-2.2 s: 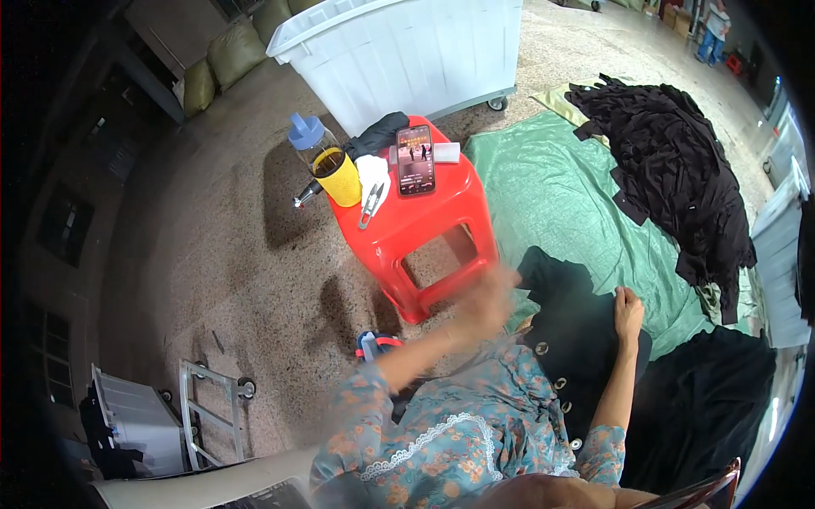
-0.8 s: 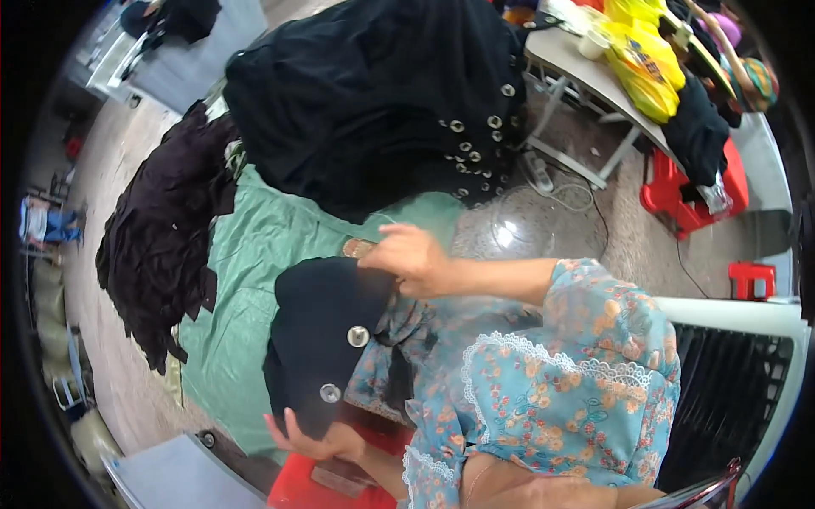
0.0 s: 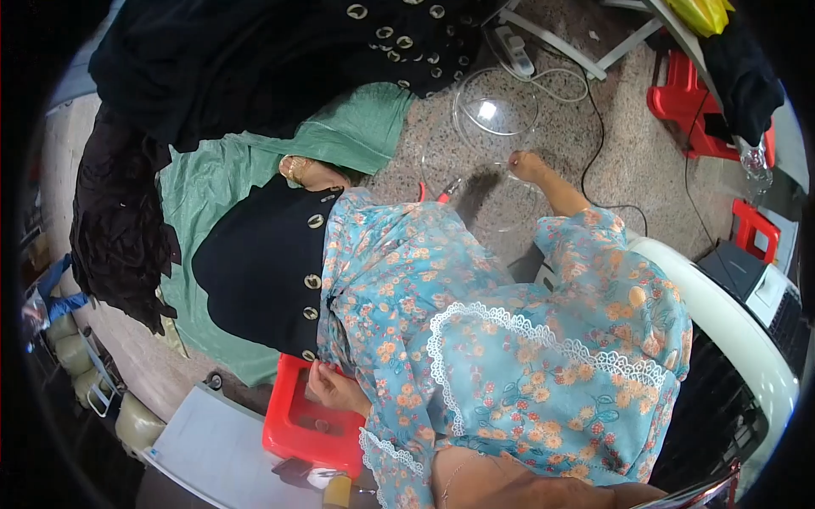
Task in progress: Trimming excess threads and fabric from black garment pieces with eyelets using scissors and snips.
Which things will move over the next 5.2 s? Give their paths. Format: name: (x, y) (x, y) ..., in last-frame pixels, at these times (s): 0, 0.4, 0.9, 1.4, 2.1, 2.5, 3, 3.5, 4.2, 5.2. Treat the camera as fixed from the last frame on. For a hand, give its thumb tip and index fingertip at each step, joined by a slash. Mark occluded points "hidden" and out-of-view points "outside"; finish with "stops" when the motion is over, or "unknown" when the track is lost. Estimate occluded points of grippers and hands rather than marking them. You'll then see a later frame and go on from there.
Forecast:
black garment with metal buttons: (265, 267) (262, 265) (257, 304) (259, 314) (250, 332) stops
orange air blow gun: (444, 195) (455, 169) (468, 133) (483, 96) (270, 250) (357, 284) (311, 224) (332, 252) (329, 263) (329, 251)
left hand: (321, 367)/(316, 361) (325, 360)/(322, 356) (338, 343)/(334, 341) (328, 319)/(327, 316) (252, 461)/(243, 460) (332, 314)/(332, 311) (311, 324)/(312, 313) (319, 316)/(297, 325) (304, 394)/(307, 387) outside/(229, 503)

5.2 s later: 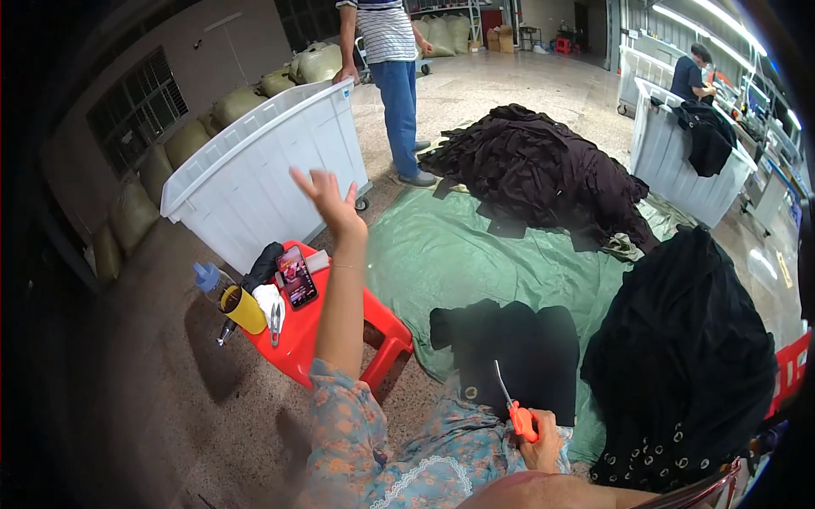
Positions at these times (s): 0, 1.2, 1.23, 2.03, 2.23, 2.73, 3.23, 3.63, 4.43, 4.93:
orange air blow gun: (521, 419) (516, 418) (516, 419) (526, 419) (537, 409) (527, 394) (527, 395) (529, 401) (548, 427) (542, 423)
left hand: (312, 171)/(298, 171) (421, 126)/(440, 123) (443, 123)/(462, 128) (436, 331)/(438, 338) (451, 384)/(442, 371) (255, 351)/(272, 324) (493, 400)/(476, 407) (502, 415)/(483, 421) (502, 427)/(486, 428) (508, 425)/(489, 429)
right hand: (518, 433)/(530, 412) (513, 435)/(527, 412) (513, 435)/(528, 412) (522, 431)/(532, 409) (539, 416)/(549, 393) (535, 406)/(544, 383) (536, 403)/(545, 383) (539, 410)/(548, 388) (543, 430)/(564, 415) (541, 430)/(555, 411)

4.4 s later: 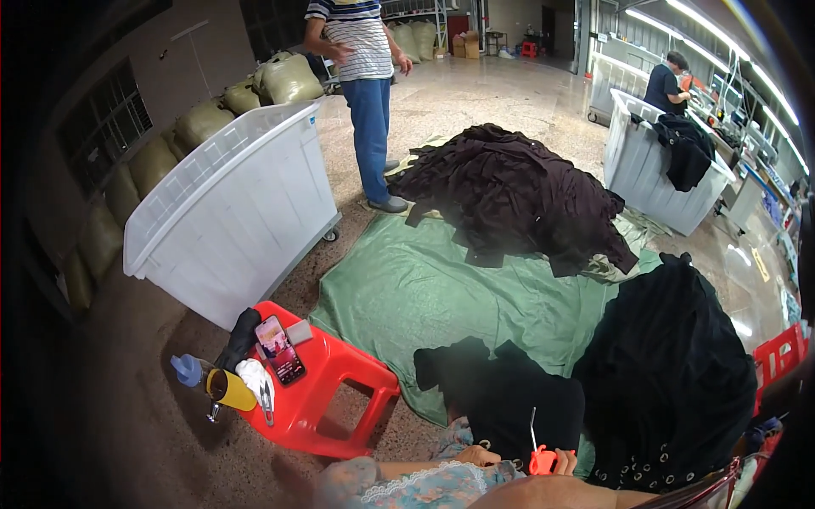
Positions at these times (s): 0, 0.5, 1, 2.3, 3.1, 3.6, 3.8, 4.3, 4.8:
orange air blow gun: (542, 459) (537, 456) (521, 452) (525, 448) stops
left hand: (500, 465)/(485, 465) (507, 465)/(489, 469) (492, 466)/(480, 470) (502, 456)/(484, 460) (501, 456)/(482, 462) (501, 458)/(486, 463) (501, 457)/(486, 460) (501, 456)/(487, 459) (476, 457)/(469, 461)
right hand: (538, 463)/(557, 448) (536, 462)/(548, 445) (521, 459)/(536, 438) (525, 454)/(538, 434) (524, 455)/(538, 436) (524, 457)/(536, 437) (526, 460)/(538, 436) (532, 458)/(540, 436) (535, 453)/(543, 432)

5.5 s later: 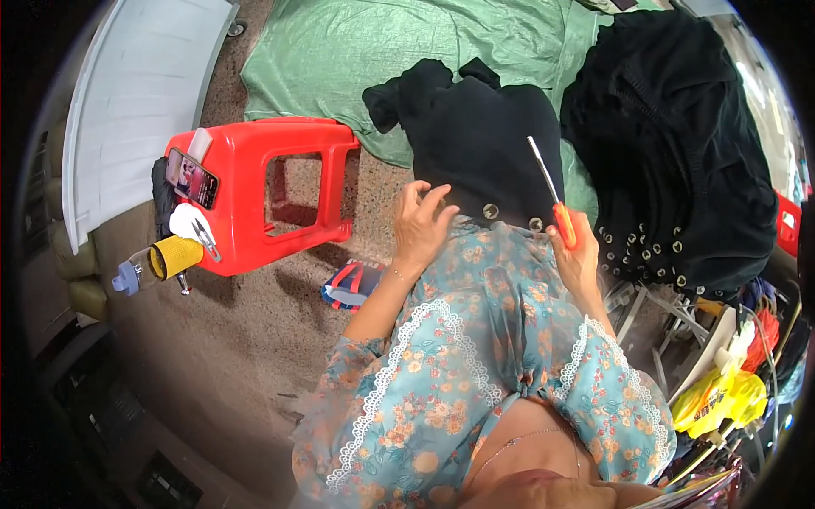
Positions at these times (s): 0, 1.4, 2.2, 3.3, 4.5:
black garment with metal buttons: (481, 146) (487, 137) (484, 137) (487, 141) (500, 139)
orange air blow gun: (562, 220) (537, 213) (545, 210) (551, 209) (559, 233)
left hand: (453, 212)/(444, 188) (423, 167)/(418, 154) (377, 145)/(378, 136) (386, 120)/(389, 114) (487, 186)/(494, 175)
right hand: (549, 225)/(561, 208) (526, 223)/(540, 217) (529, 218)/(542, 215) (537, 215)/(551, 216) (548, 238)/(559, 241)

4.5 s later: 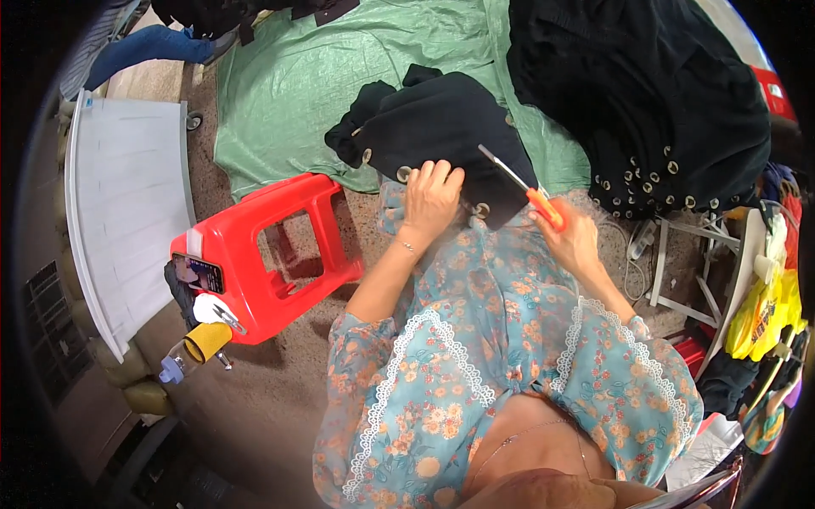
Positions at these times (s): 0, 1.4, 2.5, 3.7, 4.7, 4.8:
black garment with metal buttons: (448, 137) (445, 151) (416, 136) (401, 59) (442, 168) (434, 172)
orange air blow gun: (541, 205) (571, 199) (492, 146) (736, 46) (501, 198) (490, 199)
left hand: (455, 186)/(457, 173) (546, 256)/(549, 251) (508, 218)/(504, 208) (226, 128)/(215, 119) (364, 193)/(383, 182) (343, 189)/(350, 178)
right hand: (531, 215)/(546, 212) (553, 203)/(564, 192) (480, 187)/(479, 138) unknown

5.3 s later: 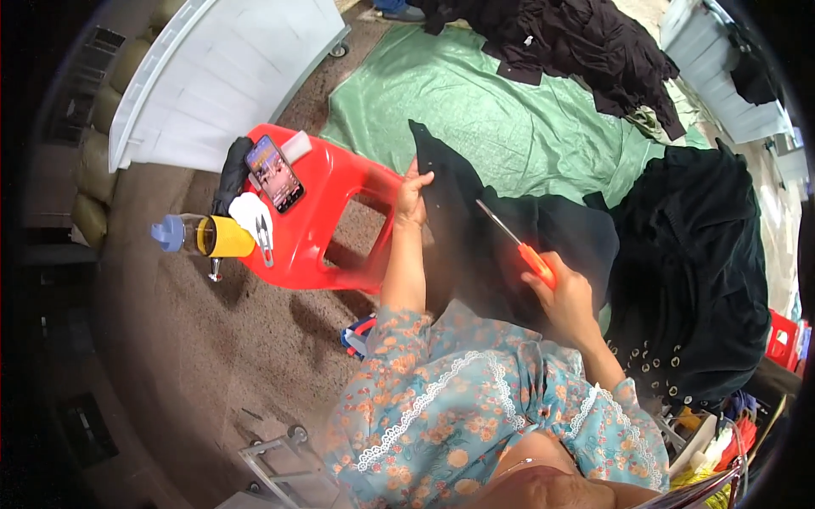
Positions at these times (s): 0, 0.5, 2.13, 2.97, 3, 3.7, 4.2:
orange air blow gun: (534, 262) (521, 235) (515, 278) (507, 277) (507, 278) (523, 292) (522, 302)
left hand: (432, 174)/(430, 148) (425, 194)/(429, 171) (427, 228)/(431, 221) (416, 219)/(431, 218) (416, 218)/(430, 217) (434, 276)/(441, 245) (431, 270)/(437, 242)
right hand: (525, 276)/(539, 265) (516, 251)/(539, 251) (511, 290)/(531, 287) (501, 292)/(525, 289) (501, 292)/(525, 289) (520, 307)/(539, 303) (519, 316)/(541, 310)

